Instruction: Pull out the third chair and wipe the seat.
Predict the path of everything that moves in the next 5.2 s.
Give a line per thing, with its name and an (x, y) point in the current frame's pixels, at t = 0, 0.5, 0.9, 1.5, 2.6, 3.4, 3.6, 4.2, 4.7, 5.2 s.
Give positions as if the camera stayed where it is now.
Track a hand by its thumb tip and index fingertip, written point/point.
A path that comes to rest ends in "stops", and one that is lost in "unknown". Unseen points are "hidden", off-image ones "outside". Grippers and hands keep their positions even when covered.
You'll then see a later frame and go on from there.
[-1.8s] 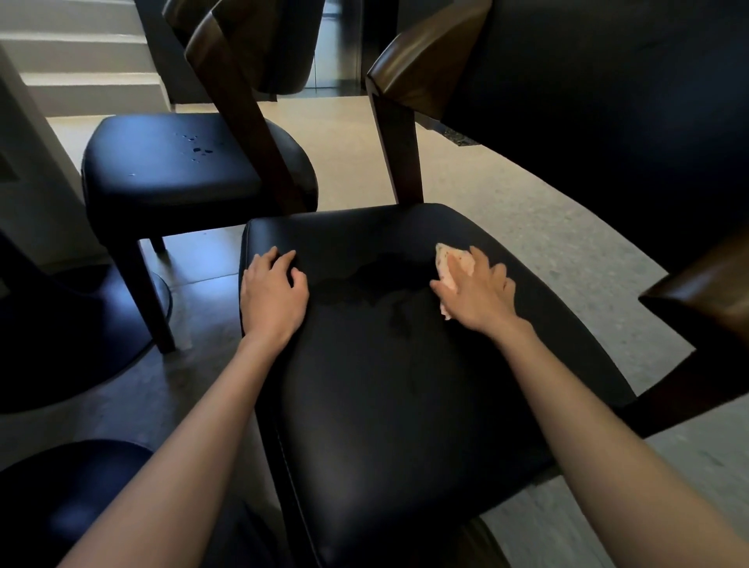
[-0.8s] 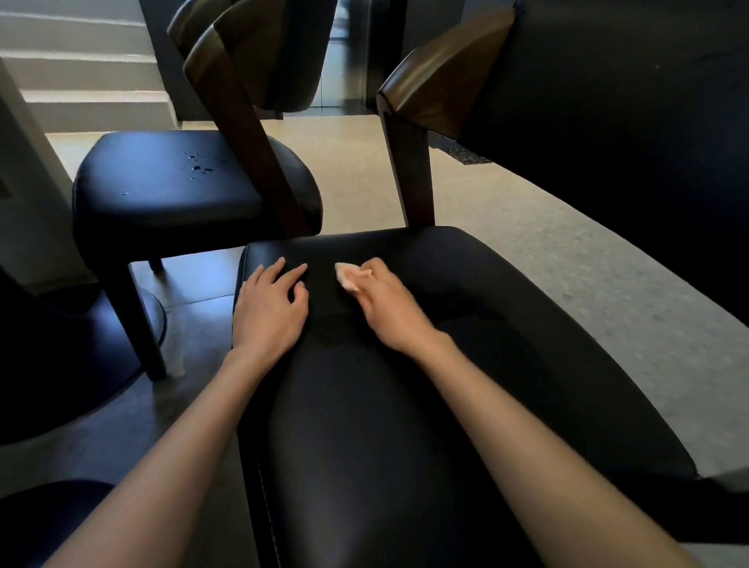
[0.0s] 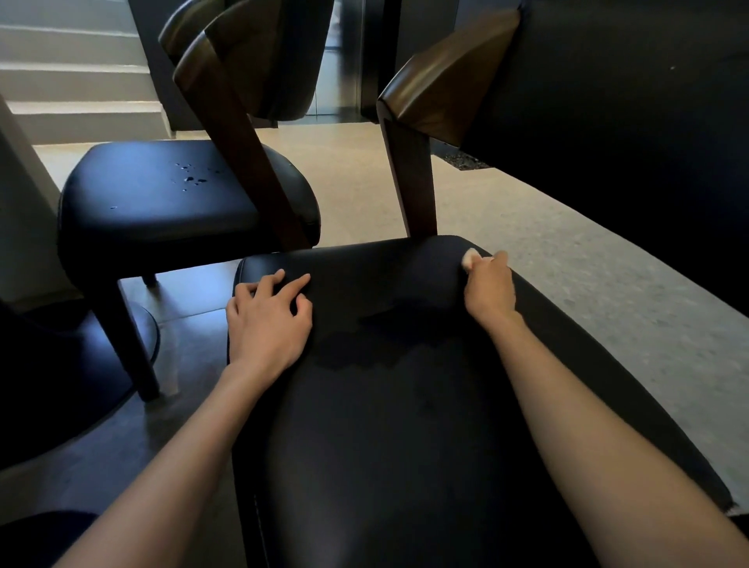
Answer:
pink and white speckled cloth: (472, 260) (427, 245) (357, 259) (473, 302) (391, 385) (432, 438) (414, 301) (420, 415) (357, 294) (384, 431)
left hand: (298, 292)/(302, 269) (300, 290)/(299, 266) (286, 290)/(280, 269) (291, 327)/(282, 299) (309, 366)/(303, 329) (301, 385)/(295, 346) (298, 383)/(288, 345) (298, 382)/(288, 345) (274, 386)/(257, 354) (273, 388)/(259, 355)
right hand: (478, 274)/(482, 267) (436, 252)/(431, 250) (356, 264)/(356, 272) (484, 313)/(483, 308) (398, 387)/(366, 382) (436, 455)/(398, 437) (404, 317)/(387, 290) (414, 439)/(379, 421) (326, 317)/(323, 292) (392, 456)/(378, 469)

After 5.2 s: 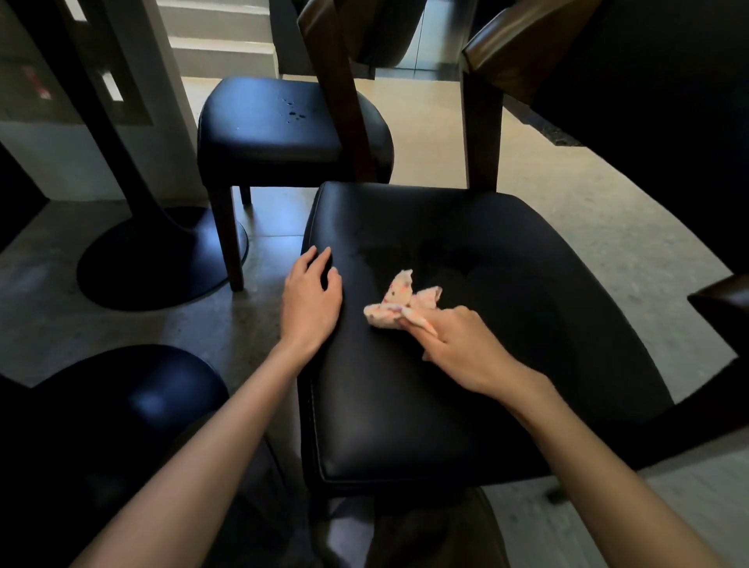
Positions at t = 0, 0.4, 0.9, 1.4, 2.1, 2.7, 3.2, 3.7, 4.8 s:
pink and white speckled cloth: (401, 303) (371, 188) (357, 242) (393, 210) (377, 282) (372, 307) (351, 194) (354, 245) (399, 294)
left hand: (331, 266)/(325, 245) (332, 265)/(324, 244) (323, 263)/(315, 242) (320, 267)/(314, 246) (301, 279)/(311, 251) (301, 277)/(312, 251) (306, 267)/(313, 247) (304, 268)/(311, 248) (335, 263)/(334, 243)
right hand: (402, 318)/(392, 330) (363, 191)/(366, 182) (377, 266)/(354, 221) (400, 219)/(378, 196) (358, 293)/(335, 286) (356, 306)/(356, 296) (344, 196)/(345, 186) (351, 253)/(349, 259) (405, 293)/(394, 302)

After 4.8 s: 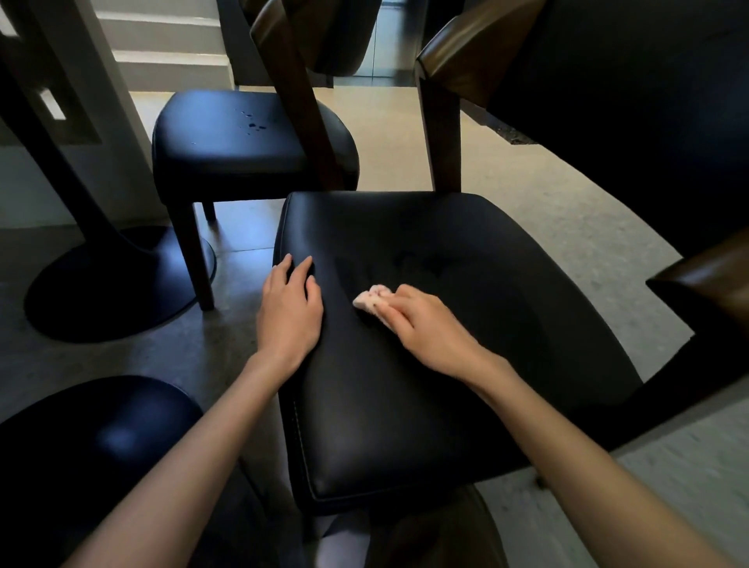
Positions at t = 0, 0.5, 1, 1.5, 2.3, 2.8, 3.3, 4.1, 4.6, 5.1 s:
pink and white speckled cloth: (376, 301) (493, 254) (375, 295) (475, 257) (387, 240) (368, 369) (354, 260) (521, 277) (406, 317) (374, 360)
right hand: (381, 299)/(372, 309) (484, 261)/(483, 248) (370, 298)/(361, 296) (455, 257)/(469, 241) (364, 253)/(365, 234) (361, 382)/(351, 387) (335, 269)/(331, 245) (507, 277)/(513, 269) (402, 335)/(378, 334) (366, 371)/(347, 340)

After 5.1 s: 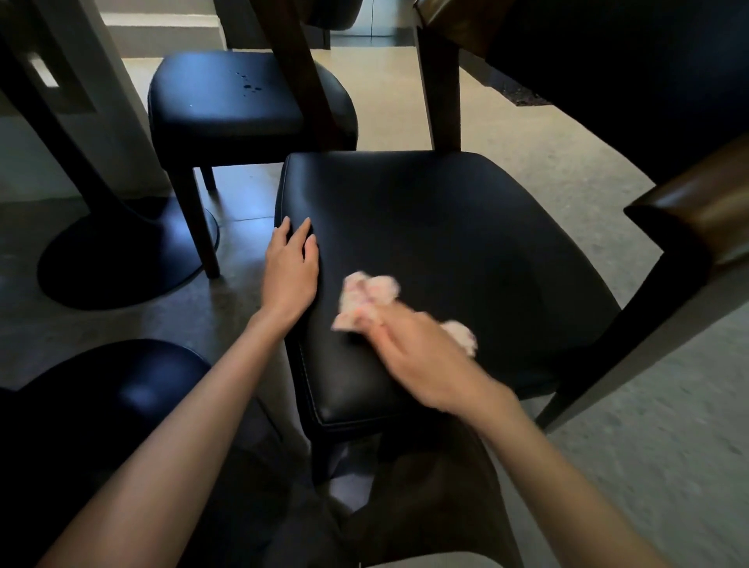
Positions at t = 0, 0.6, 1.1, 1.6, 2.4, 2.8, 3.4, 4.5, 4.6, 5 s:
pink and white speckled cloth: (372, 302) (370, 300) (406, 243) (410, 220) (686, 154) outside outside outside outside outside
left hand: (309, 236)/(303, 217) (314, 234)/(310, 215) (332, 223)/(333, 207) (339, 212)/(332, 200) (644, 59)/(588, 97) (667, 12)/(623, 67) outside outside outside outside
right hand: (365, 311)/(347, 285) (352, 314)/(348, 284) (392, 249)/(398, 227) (401, 193)/(403, 200) outside/(681, 180) outside outside outside outside outside

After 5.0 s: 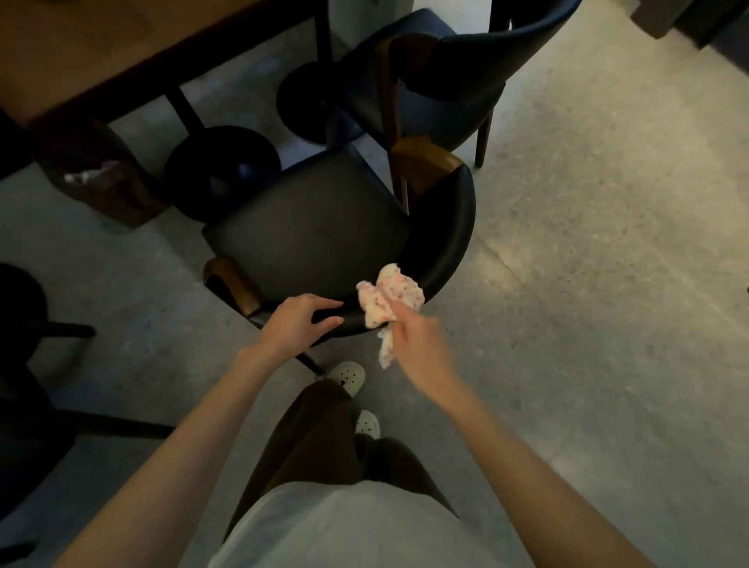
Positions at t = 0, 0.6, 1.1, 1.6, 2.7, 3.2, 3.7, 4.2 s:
pink and white speckled cloth: (389, 300) (427, 261) (356, 294) (421, 198) (410, 220) (357, 283) (433, 206) (368, 284)
left hand: (342, 318)/(343, 298) (323, 324)/(325, 298) (317, 307)/(318, 295) (310, 286)/(312, 283) (307, 286)/(303, 279) (290, 293)/(287, 277) (295, 299)/(280, 285) (288, 311)/(270, 293)
right hand: (394, 316)/(384, 288) (407, 280)/(403, 264) (343, 312)/(347, 294) (422, 203)/(422, 201) (419, 229)/(413, 212) (341, 295)/(352, 294) (409, 239)/(399, 240) (337, 296)/(327, 301)

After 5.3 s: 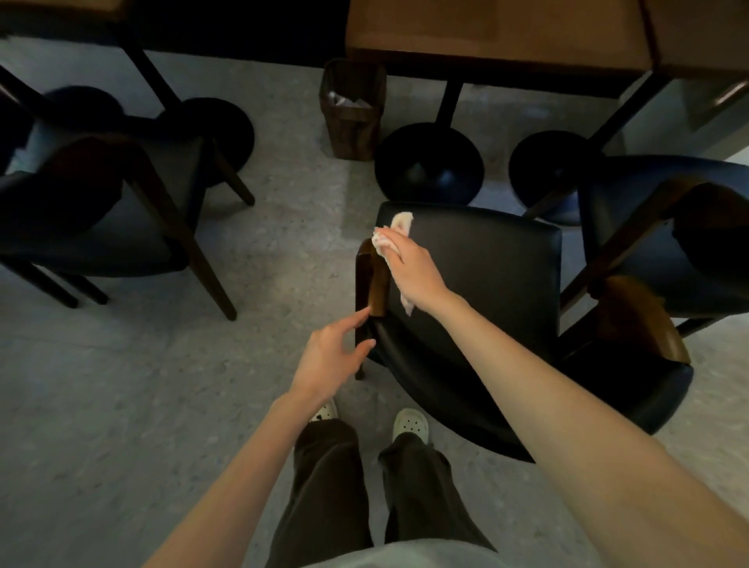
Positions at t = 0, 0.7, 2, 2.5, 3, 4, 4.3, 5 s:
pink and white speckled cloth: (393, 240) (374, 277) (442, 371) (616, 426) (490, 415) (597, 414) (725, 390) (655, 398)
left hand: (371, 337)/(368, 298) (354, 331)/(368, 304) (404, 339)/(426, 312) (501, 410)/(494, 379) (413, 415)/(435, 372) (527, 431)/(517, 389) (601, 446)/(584, 394) (571, 429)/(553, 381)
right hand: (384, 244)/(375, 228) (365, 284)/(354, 268) (457, 414)/(425, 362) (636, 489)/(593, 438) (464, 442)/(460, 392) (650, 446)/(601, 418) outside/(717, 370) (671, 415)/(627, 416)

